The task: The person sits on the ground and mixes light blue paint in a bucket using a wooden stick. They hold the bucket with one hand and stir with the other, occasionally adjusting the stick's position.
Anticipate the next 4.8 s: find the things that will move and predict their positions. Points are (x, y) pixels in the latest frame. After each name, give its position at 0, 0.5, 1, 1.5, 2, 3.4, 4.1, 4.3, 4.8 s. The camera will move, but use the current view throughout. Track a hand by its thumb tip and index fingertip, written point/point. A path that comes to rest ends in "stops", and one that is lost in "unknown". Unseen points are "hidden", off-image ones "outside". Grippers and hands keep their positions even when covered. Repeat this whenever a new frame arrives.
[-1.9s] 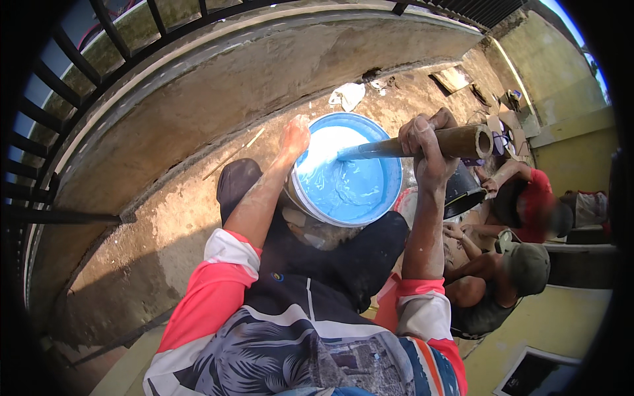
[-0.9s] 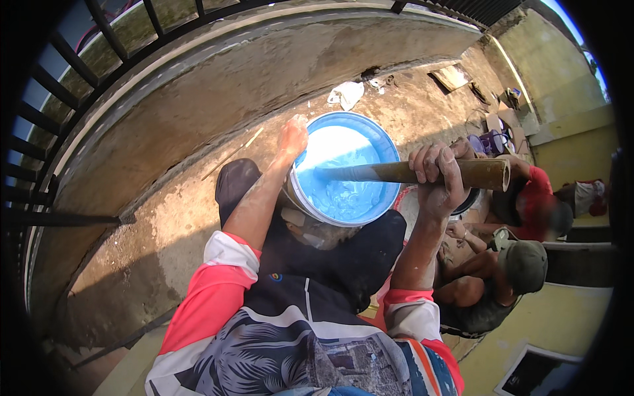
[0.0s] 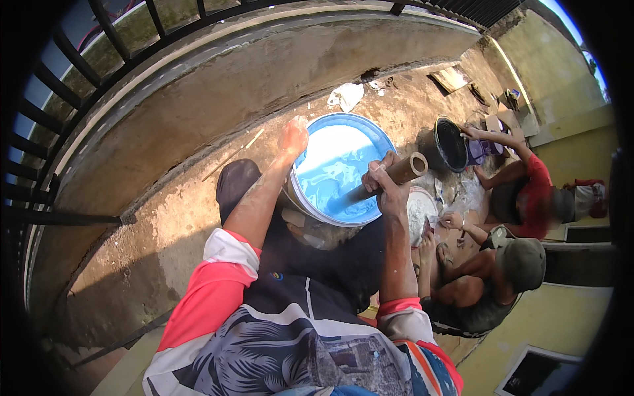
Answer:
paint-coated bamboo stick: (371, 188) (364, 150) (377, 184) (367, 153) (371, 179) (396, 163) (358, 170) (393, 169) (348, 150)
right hand: (372, 165)/(385, 167) (365, 140)/(376, 146) (395, 153)/(405, 160) (374, 136)/(383, 145) (375, 149)/(386, 152) (429, 135)/(437, 147) (349, 148)/(360, 150) (408, 123)/(419, 137) (339, 136)/(348, 143)

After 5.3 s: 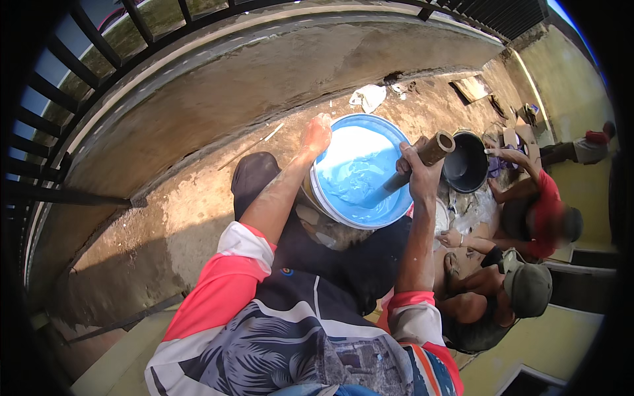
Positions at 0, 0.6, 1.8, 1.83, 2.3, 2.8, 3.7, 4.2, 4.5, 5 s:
paint-coated bamboo stick: (402, 177) (384, 160) (383, 142) (380, 143) (387, 168) (410, 148) (387, 173) (382, 149) (383, 179) (386, 146)
right hand: (404, 147)/(415, 154) (377, 152)/(387, 156) (390, 123)/(398, 131) (383, 125)/(391, 133) (380, 146)/(391, 149) (418, 128)/(431, 138) (394, 154)/(403, 161) (378, 140)/(388, 144) (375, 163)/(386, 164) (401, 129)/(411, 135)

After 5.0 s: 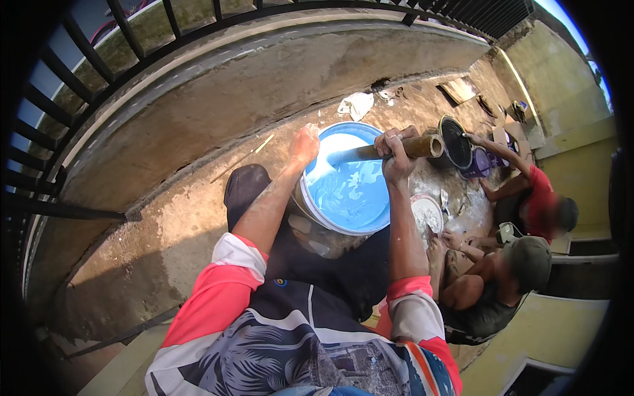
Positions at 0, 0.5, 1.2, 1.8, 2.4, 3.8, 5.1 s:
paint-coated bamboo stick: (373, 152) (379, 183) (372, 172) (353, 151) (358, 159) (358, 153) (392, 162)
right hand: (388, 135)/(398, 140) (372, 170)/(382, 169) (360, 163)/(369, 163) (343, 144)/(349, 143) (349, 150)/(357, 149) (353, 140)/(361, 141) (435, 135)/(442, 142)

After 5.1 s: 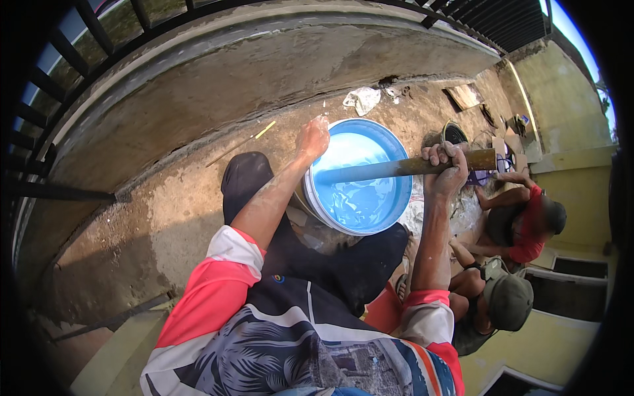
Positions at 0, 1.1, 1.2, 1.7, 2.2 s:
paint-coated bamboo stick: (402, 167) (474, 167) (476, 168) (475, 168) (453, 166)
right hand: (449, 146)/(455, 154) (544, 176)/(540, 190) (545, 177)/(541, 190) (553, 175)/(546, 177) (527, 157)/(521, 159)

